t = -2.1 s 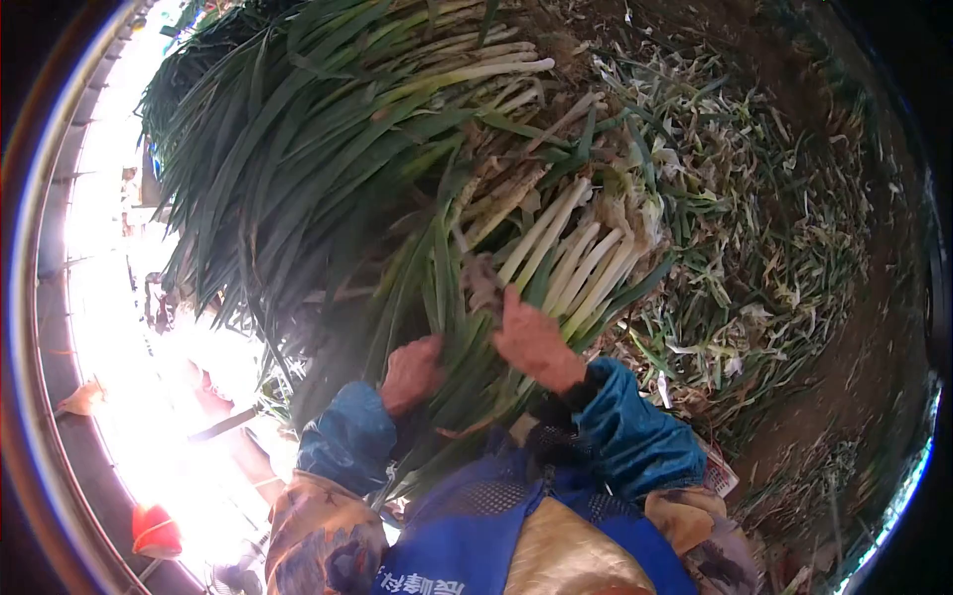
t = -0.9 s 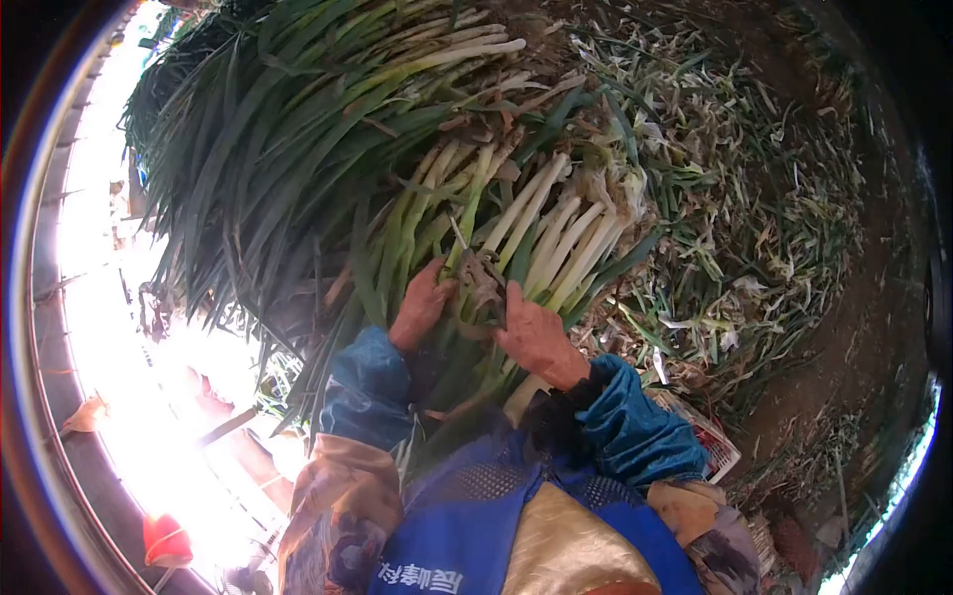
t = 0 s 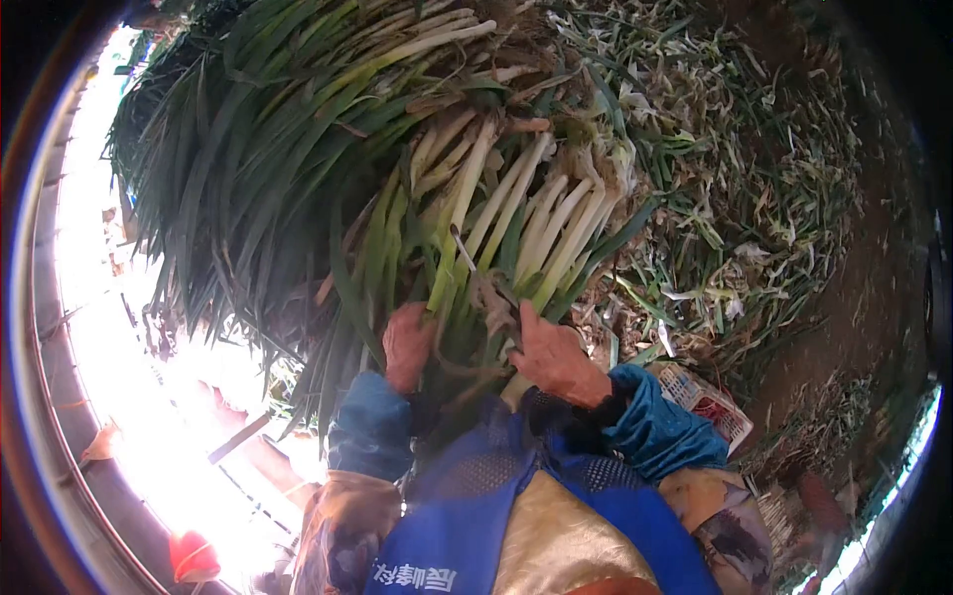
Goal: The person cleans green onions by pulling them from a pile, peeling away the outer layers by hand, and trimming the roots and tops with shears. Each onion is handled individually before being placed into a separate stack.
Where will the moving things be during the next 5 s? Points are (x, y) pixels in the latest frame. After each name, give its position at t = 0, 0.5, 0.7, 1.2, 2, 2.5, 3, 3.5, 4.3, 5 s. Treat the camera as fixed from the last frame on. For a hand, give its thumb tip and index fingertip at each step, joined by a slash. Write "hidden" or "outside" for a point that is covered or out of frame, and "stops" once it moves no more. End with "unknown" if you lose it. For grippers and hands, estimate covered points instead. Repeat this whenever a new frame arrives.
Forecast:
metal trimming tool with thin tip: (490, 296) (533, 274) (537, 267) (524, 217) (527, 205) (551, 194) (543, 234) (464, 269) (454, 300) (462, 229)
green onion: (439, 290) (484, 235) (488, 222) (492, 246) (482, 257) (487, 276) (449, 261) stops
green onion: hidden hidden hidden hidden hidden hidden (395, 219) (394, 213) (406, 248) (416, 301)
left hand: (432, 322)/(426, 308) (482, 240)/(467, 235) (489, 215)/(481, 216) (478, 258)/(472, 257) (471, 271)/(463, 265) (478, 295)/(465, 286) (454, 258)/(453, 252) (402, 230)/(388, 225) (409, 268)/(396, 258) (425, 324)/(409, 310)
right hand: (516, 348)/(531, 302) (544, 328)/(564, 289) (547, 317)/(565, 275) (534, 264)/(551, 236) (537, 243)/(552, 226) (550, 246)/(572, 222) (550, 277)/(571, 255) (487, 329)/(499, 278) (479, 353)/(490, 304) (480, 278)/(496, 245)

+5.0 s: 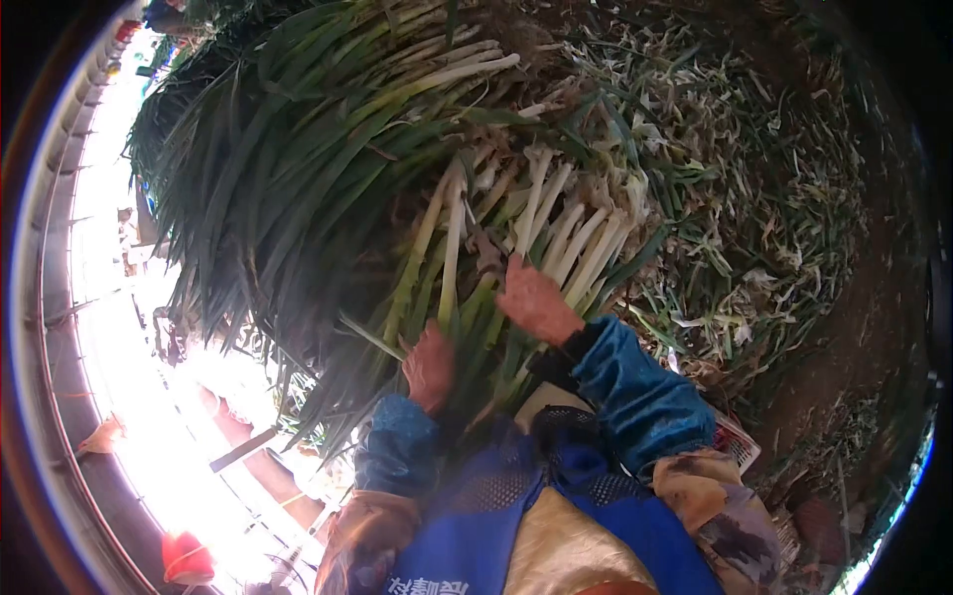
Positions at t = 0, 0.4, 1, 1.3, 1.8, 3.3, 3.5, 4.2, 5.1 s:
metal trimming tool with thin tip: (488, 251) (498, 234) (490, 242) (497, 253) (545, 211) (486, 294) (508, 283) (520, 218) (565, 231)
green onion: (445, 317) (443, 327) (437, 337) (446, 337) (450, 372) (481, 281) (481, 281) hidden hidden
green onion: (401, 297) (401, 297) (401, 297) (401, 297) (401, 297) (440, 278) (443, 269) (464, 273) (524, 296)
left hand: (448, 342)/(433, 328) (450, 355)/(433, 333) (451, 367)/(434, 351) (460, 364)/(446, 350) (472, 400)/(463, 381) (426, 284)/(424, 275) (435, 273)/(431, 264) (472, 275)/(464, 265) (526, 324)/(514, 287)
right hand: (504, 298)/(520, 268) (510, 272)/(524, 250) (505, 281)/(512, 257) (518, 297)/(534, 266) (545, 260)/(563, 232) (505, 349)/(520, 301) (519, 340)/(532, 293) (532, 257)/(545, 239) (570, 269)/(586, 250)

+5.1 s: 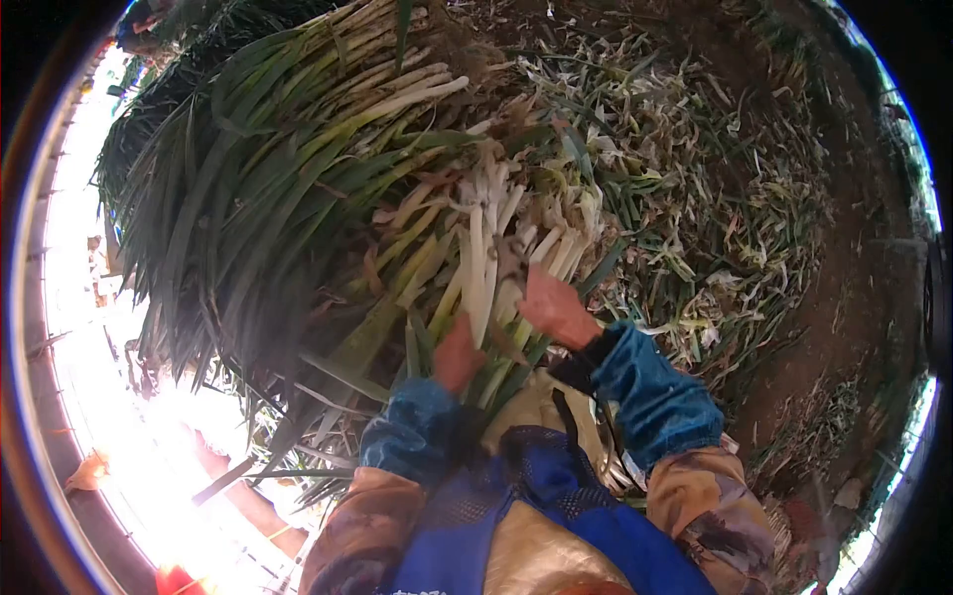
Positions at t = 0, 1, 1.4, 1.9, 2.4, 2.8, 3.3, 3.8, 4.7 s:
metal trimming tool with thin tip: (514, 259) (424, 329) (482, 295) (469, 372) (492, 331) (504, 321) (513, 349) (499, 328) (480, 317)
green onion: (417, 280) (417, 280) (417, 280) (407, 309) (426, 322) (431, 328) (441, 320) (447, 271) (438, 354)
green onion leaf: hidden hidden hidden hidden hidden (416, 311) (470, 207) (550, 99) hidden
left hand: (481, 353)/(467, 317) (390, 334)/(383, 317) (379, 329)/(374, 304) (388, 331)/(385, 301) (411, 335)/(387, 302) (413, 332)/(388, 301) (456, 188)/(472, 174) (456, 277)/(442, 266) (445, 364)/(436, 347)
right hand: (521, 297)/(536, 276) (458, 353)/(466, 336) (489, 342)/(509, 319) (492, 420)/(502, 375) (501, 382)/(517, 344) (509, 375)/(527, 340) (525, 398)/(540, 359) (511, 376)/(528, 344) (494, 356)/(508, 336)

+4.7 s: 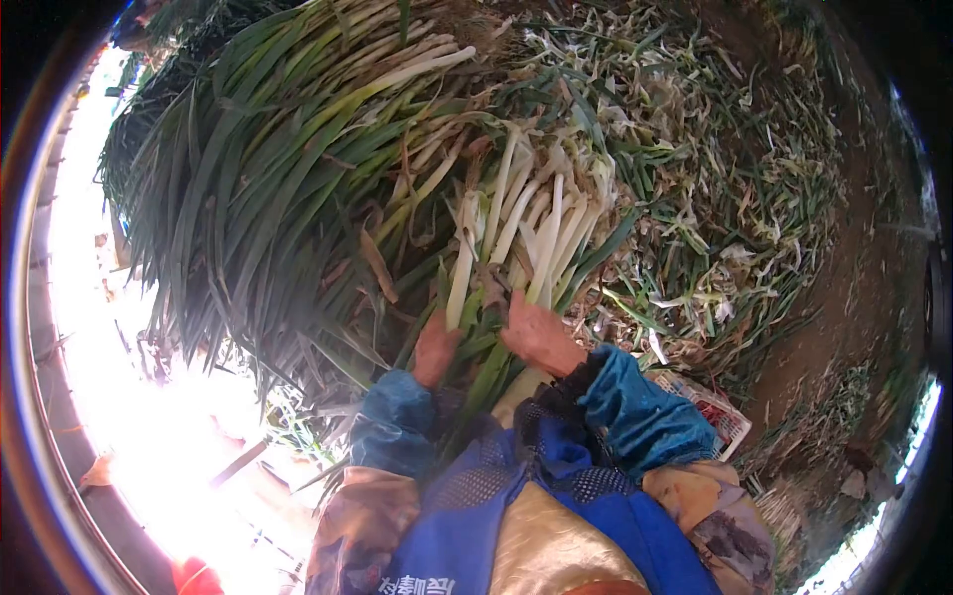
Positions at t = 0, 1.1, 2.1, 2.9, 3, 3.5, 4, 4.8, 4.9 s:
metal trimming tool with thin tip: (493, 283) (523, 269) (475, 282) (494, 275) (491, 255) (488, 254) (536, 272) (557, 230) (555, 231)
green onion: (451, 323) (497, 299) (478, 314) (478, 314) (478, 314) (478, 314) hidden hidden hidden
green onion: hidden hidden (422, 232) (433, 314) (436, 317) (434, 319) (469, 311) (484, 288) (476, 301)
left hand: (459, 332)/(449, 316) (487, 313)/(480, 291) (426, 263)/(413, 256) (435, 341)/(429, 316) (435, 342)/(430, 317) (435, 343)/(434, 316) (467, 336)/(461, 313) (468, 326)/(473, 297) (409, 263)/(400, 230)
right hand: (508, 323)/(522, 302) (549, 301)/(561, 284) (489, 331)/(507, 294) (512, 319)/(522, 297) (507, 293)/(518, 272) (505, 287)/(514, 274) (542, 322)/(558, 299) (559, 277)/(576, 260) (557, 279)/(577, 262)

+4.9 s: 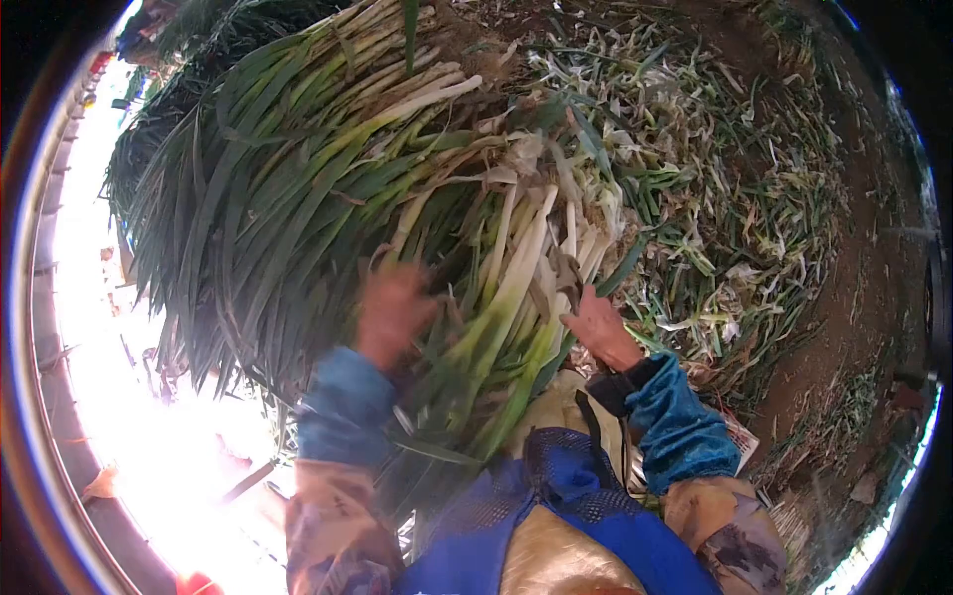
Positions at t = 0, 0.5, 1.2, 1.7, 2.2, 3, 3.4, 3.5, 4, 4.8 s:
metal trimming tool with thin tip: (566, 271) (535, 306) (507, 308) (500, 338) (512, 382) (527, 301) (528, 292) (525, 271) (532, 332) (478, 300)
green onion: hidden hidden (451, 248) (462, 268) (462, 318) (478, 296) (473, 327) (472, 328) (505, 321) (483, 329)
bunch of unpeeled green onions: (323, 155) (331, 171) (358, 235) stops
left hand: (421, 305)/(412, 271) (314, 262)/(310, 250) (442, 270)/(440, 260) (462, 284)/(445, 279) (454, 315)/(462, 323) (480, 296)/(470, 283) (474, 327)/(464, 310) (474, 329)/(464, 311) (504, 338)/(496, 318) (425, 260)/(423, 244)
right hand: (568, 319)/(588, 300) (538, 358)/(556, 331) (520, 352)/(536, 318) (516, 379)/(532, 340) (536, 421)/(546, 386) (535, 347)/(551, 322) (537, 332)/(553, 313) (536, 311)/(550, 296) (555, 368)/(570, 341) (495, 339)/(508, 314)

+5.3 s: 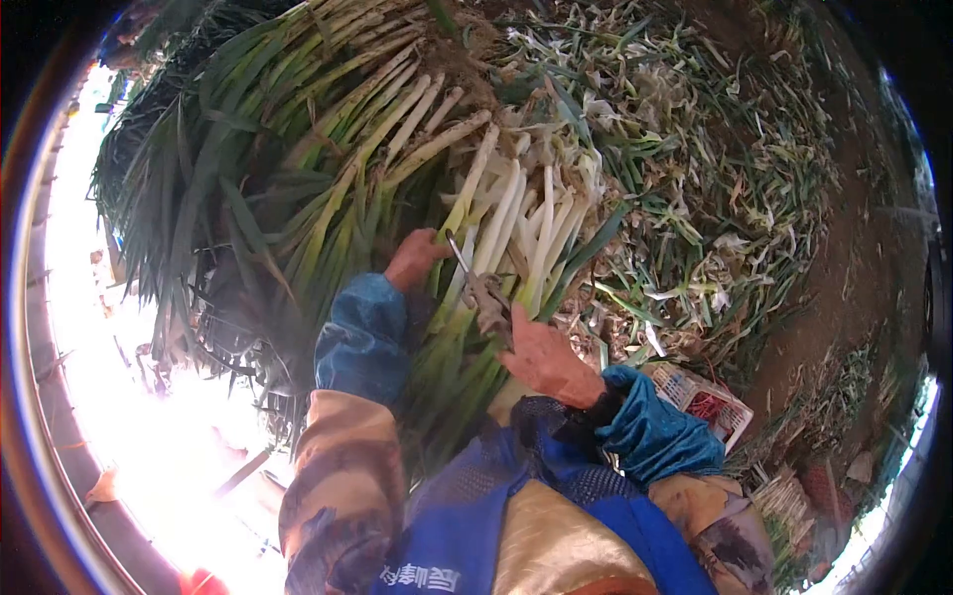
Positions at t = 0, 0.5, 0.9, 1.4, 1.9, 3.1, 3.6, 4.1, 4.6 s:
metal trimming tool with thin tip: (485, 299) (515, 263) (528, 250) (546, 246) (530, 260) (492, 285) (462, 319) (452, 293) (457, 223)
green onion: (445, 241) (461, 280) (458, 257) (492, 317) (440, 299) hidden hidden hidden hidden
green onion: hidden hidden (386, 171) (386, 171) (350, 183) (421, 253) (411, 251) (396, 286) (408, 343)
left hand: (452, 252)/(441, 248) (469, 295)/(449, 294) (467, 274)/(451, 271) (491, 339)/(476, 331) (343, 201)/(336, 191) (428, 271)/(412, 262) (418, 270)/(389, 242) (401, 302)/(392, 281) (415, 357)/(406, 330)
right hand: (501, 351)/(519, 314) (532, 307)/(545, 287) (539, 298)/(556, 274) (555, 293)/(574, 274) (539, 310)/(559, 288) (506, 350)/(521, 310) (487, 368)/(502, 331) (477, 335)/(491, 305) (475, 255)/(487, 239)

